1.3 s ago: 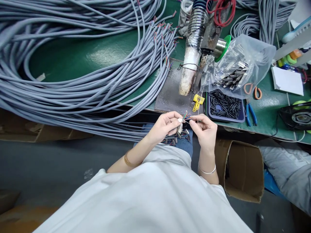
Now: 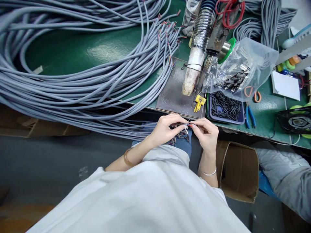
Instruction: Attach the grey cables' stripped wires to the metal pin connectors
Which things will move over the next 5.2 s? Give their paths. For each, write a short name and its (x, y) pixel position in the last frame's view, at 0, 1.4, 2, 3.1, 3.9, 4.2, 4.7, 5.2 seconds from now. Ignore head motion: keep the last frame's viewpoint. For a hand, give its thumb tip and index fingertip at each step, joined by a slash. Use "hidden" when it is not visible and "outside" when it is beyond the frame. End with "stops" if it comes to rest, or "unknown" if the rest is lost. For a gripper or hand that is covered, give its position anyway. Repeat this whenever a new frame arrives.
grey cable with stripped wires: (180, 124) (181, 122) (180, 121) (170, 118) (184, 121) (186, 122) (183, 114) (185, 109)
metal pin connector: hidden hidden hidden hidden (209, 129) (196, 129) (192, 116) (194, 109)
left hand: (187, 127)/(189, 126) (188, 124)/(184, 126) (188, 122)/(182, 124) (175, 121)/(173, 122) (192, 127)/(186, 127) (193, 127)/(187, 126) (189, 117)/(185, 118) (193, 112)/(186, 114)
right hand: (191, 125)/(189, 124) (189, 124)/(188, 128) (189, 126)/(187, 126) (225, 87)/(226, 88) (210, 125)/(214, 126) (196, 124)/(199, 126) (196, 124)/(197, 126) (198, 115)/(199, 119)

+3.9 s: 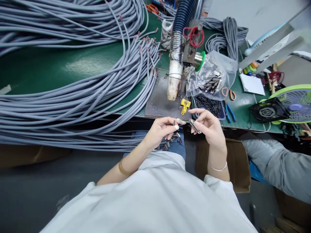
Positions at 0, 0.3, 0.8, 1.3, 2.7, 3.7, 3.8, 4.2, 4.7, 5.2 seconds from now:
grey cable with stripped wires: (173, 123) (174, 124) (171, 117) (172, 112) (172, 109) stops
metal pin connector: (195, 127) (184, 129) (179, 118) (181, 112) (179, 108) stops
left hand: (180, 127)/(175, 129) (181, 127)/(176, 127) (177, 119)/(174, 121) (179, 114)/(174, 117) (178, 110)/(174, 113) stops
right hand: (195, 122)/(199, 124) (183, 124)/(187, 126) (184, 124)/(185, 126) (185, 116)/(186, 120) (184, 113)/(184, 116) stops

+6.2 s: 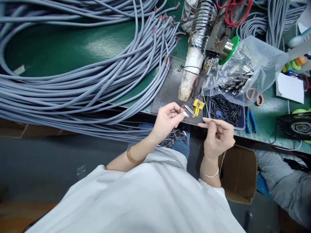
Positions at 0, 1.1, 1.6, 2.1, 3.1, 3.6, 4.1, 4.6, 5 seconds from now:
grey cable with stripped wires: (179, 111) (181, 109) (182, 112) (182, 118) (180, 112) (180, 111) (180, 111) (181, 111) (179, 113)
metal pin connector: (189, 110) (191, 108) (192, 111) (192, 119) (191, 111) stops
left hand: (189, 115)/(181, 115) (189, 109)/(184, 112) (190, 114)/(185, 115) (192, 122)/(185, 122) (190, 110)/(184, 113) (192, 108)/(186, 112) (191, 109)/(186, 112) (189, 111)/(185, 113) (189, 112)/(187, 113)
right hand: (210, 123)/(213, 119) (193, 117)/(193, 119) (193, 119)/(193, 121) (197, 123)/(198, 127) (193, 121)/(193, 123) (194, 118)/(194, 119) stops

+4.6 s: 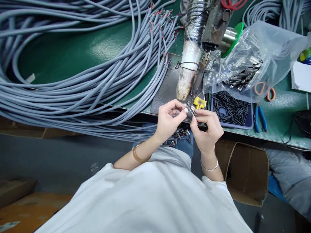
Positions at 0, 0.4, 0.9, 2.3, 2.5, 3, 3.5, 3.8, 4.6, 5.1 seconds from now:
grey cable with stripped wires: (180, 110) (179, 113) (180, 113) (184, 130) (183, 130) (183, 128) (177, 123) (178, 124) (178, 116) (178, 114)
metal pin connector: (192, 109) (192, 108) (192, 110) (191, 129) (190, 129) (189, 129) (184, 123) (186, 121) (190, 109) (191, 106)
left hand: (189, 110)/(185, 112) (189, 111)/(187, 113) (189, 114)/(186, 115) (190, 137)/(188, 129) (190, 135)/(187, 131) (190, 134)/(187, 131) (183, 126)/(179, 125) (184, 128)/(181, 126) (186, 115)/(184, 117) (186, 112)/(185, 115)
right hand: (193, 118)/(194, 121) (193, 115)/(194, 119) (195, 118)/(195, 122) (191, 130)/(193, 134) (194, 130)/(193, 133) (190, 128)/(190, 130) (218, 131)/(222, 126) (194, 126)/(195, 128) (195, 118)/(196, 120) (195, 115)/(195, 117)

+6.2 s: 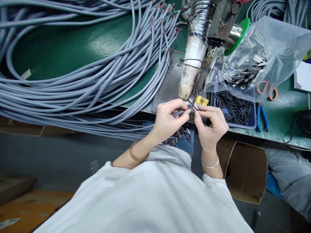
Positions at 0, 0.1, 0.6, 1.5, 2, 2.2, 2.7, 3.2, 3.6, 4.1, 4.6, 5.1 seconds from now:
right hand: (196, 113)/(196, 115) (195, 114)/(196, 117) (197, 115)/(197, 118) (196, 115)/(195, 118) (195, 113)/(195, 115) (196, 112)/(195, 114) (194, 117)/(194, 118) (215, 125)/(220, 119) (195, 117)/(196, 120) (194, 116)/(195, 118) (196, 118)/(195, 121) (194, 114)/(194, 117)

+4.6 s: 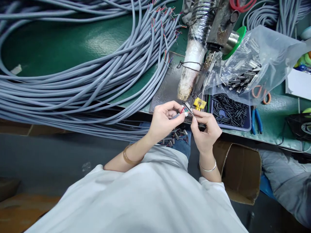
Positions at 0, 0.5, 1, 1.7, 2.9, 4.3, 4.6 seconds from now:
grey cable with stripped wires: (177, 115) (177, 113) (177, 115) (173, 132) (169, 130) (177, 125) (176, 120)
metal pin connector: (188, 108) (189, 106) (188, 108) (187, 126) (180, 125) (186, 118) (185, 114)
left hand: (186, 114)/(183, 115) (185, 112)/(182, 114) (184, 115)/(182, 116) (180, 137)/(181, 135) (177, 134)/(174, 131) (187, 127)/(180, 124) (186, 122)/(179, 121)
right hand: (193, 119)/(193, 122) (192, 116)/(192, 118) (191, 119)/(191, 122) (190, 126)/(195, 130) (186, 136)/(183, 131) (194, 123)/(196, 127) (191, 123)/(192, 125)

